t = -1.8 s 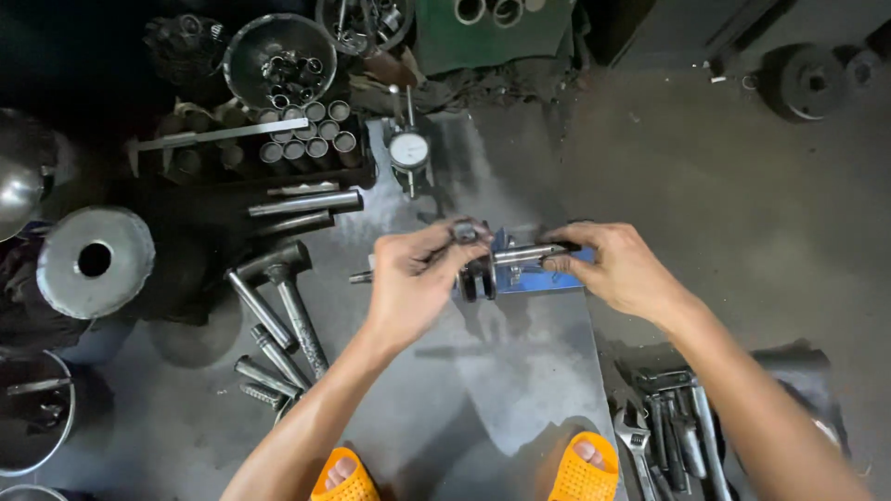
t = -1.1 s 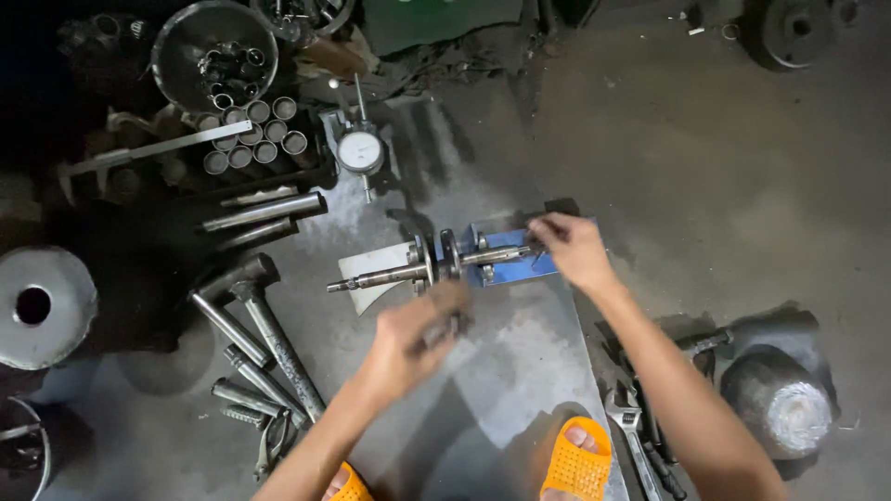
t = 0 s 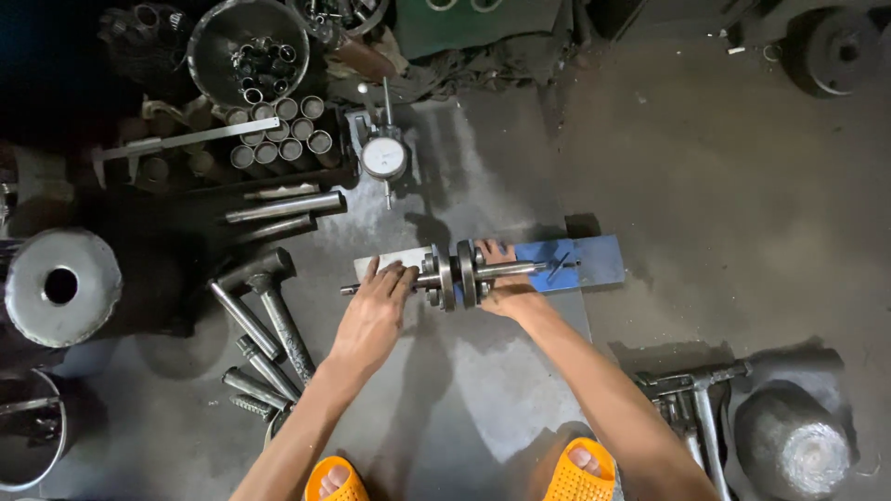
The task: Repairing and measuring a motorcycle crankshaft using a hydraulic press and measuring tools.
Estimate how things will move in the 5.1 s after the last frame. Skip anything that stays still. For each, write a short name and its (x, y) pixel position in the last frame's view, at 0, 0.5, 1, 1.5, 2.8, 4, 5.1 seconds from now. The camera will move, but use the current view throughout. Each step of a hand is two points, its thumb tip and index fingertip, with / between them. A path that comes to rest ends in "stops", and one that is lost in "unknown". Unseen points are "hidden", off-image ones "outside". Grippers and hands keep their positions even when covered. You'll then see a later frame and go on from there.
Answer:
left hand: (394, 310)/(412, 267) (413, 289)/(415, 263) (416, 285)/(422, 265) (429, 293)/(423, 266) (436, 295)/(430, 271) (431, 295)/(431, 277) (439, 303)/(435, 283)
right hand: (472, 296)/(470, 256) (478, 302)/(472, 250) (477, 299)/(472, 247) (536, 232)/(527, 265) (517, 268)/(517, 264) (523, 254)/(522, 268) (481, 302)/(478, 247)

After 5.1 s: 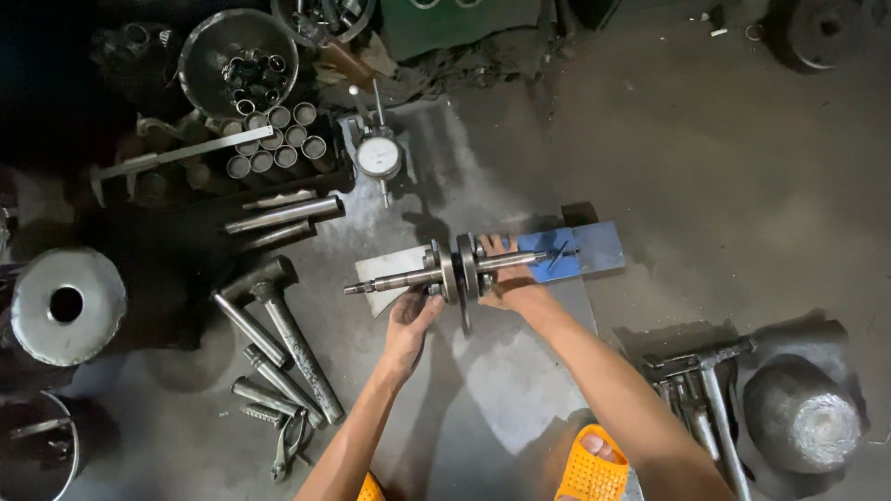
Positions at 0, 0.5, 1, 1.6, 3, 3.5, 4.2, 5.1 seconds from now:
right hand: (480, 299)/(475, 244) (481, 298)/(472, 243) (477, 293)/(472, 243) (515, 258)/(516, 266) (524, 261)/(520, 251) (520, 265)/(518, 250) (521, 281)/(536, 258) (524, 256)/(530, 265)

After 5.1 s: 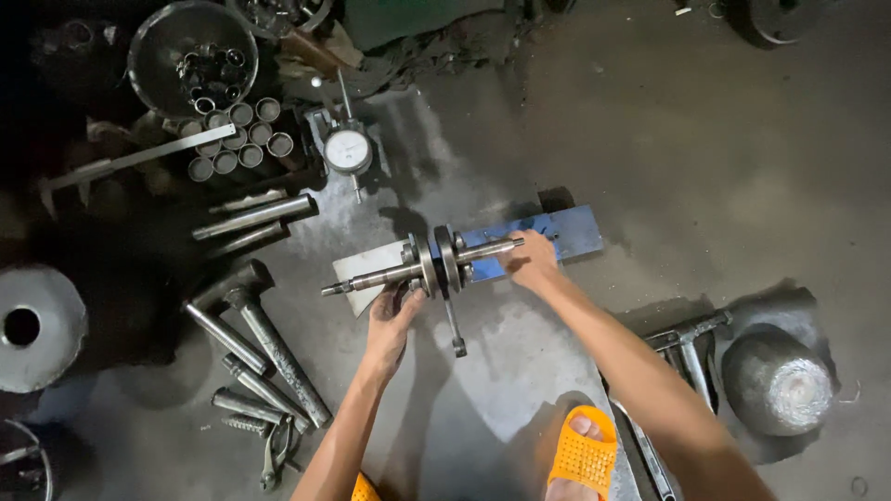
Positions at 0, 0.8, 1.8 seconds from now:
dial indicator on stand: (347, 150) (347, 150) (386, 153)
left hand: (419, 295)/(409, 272) (422, 292)/(413, 266) (354, 170)/(371, 175)
right hand: (506, 247)/(512, 256) (523, 251)/(547, 235) (509, 197)/(509, 187)

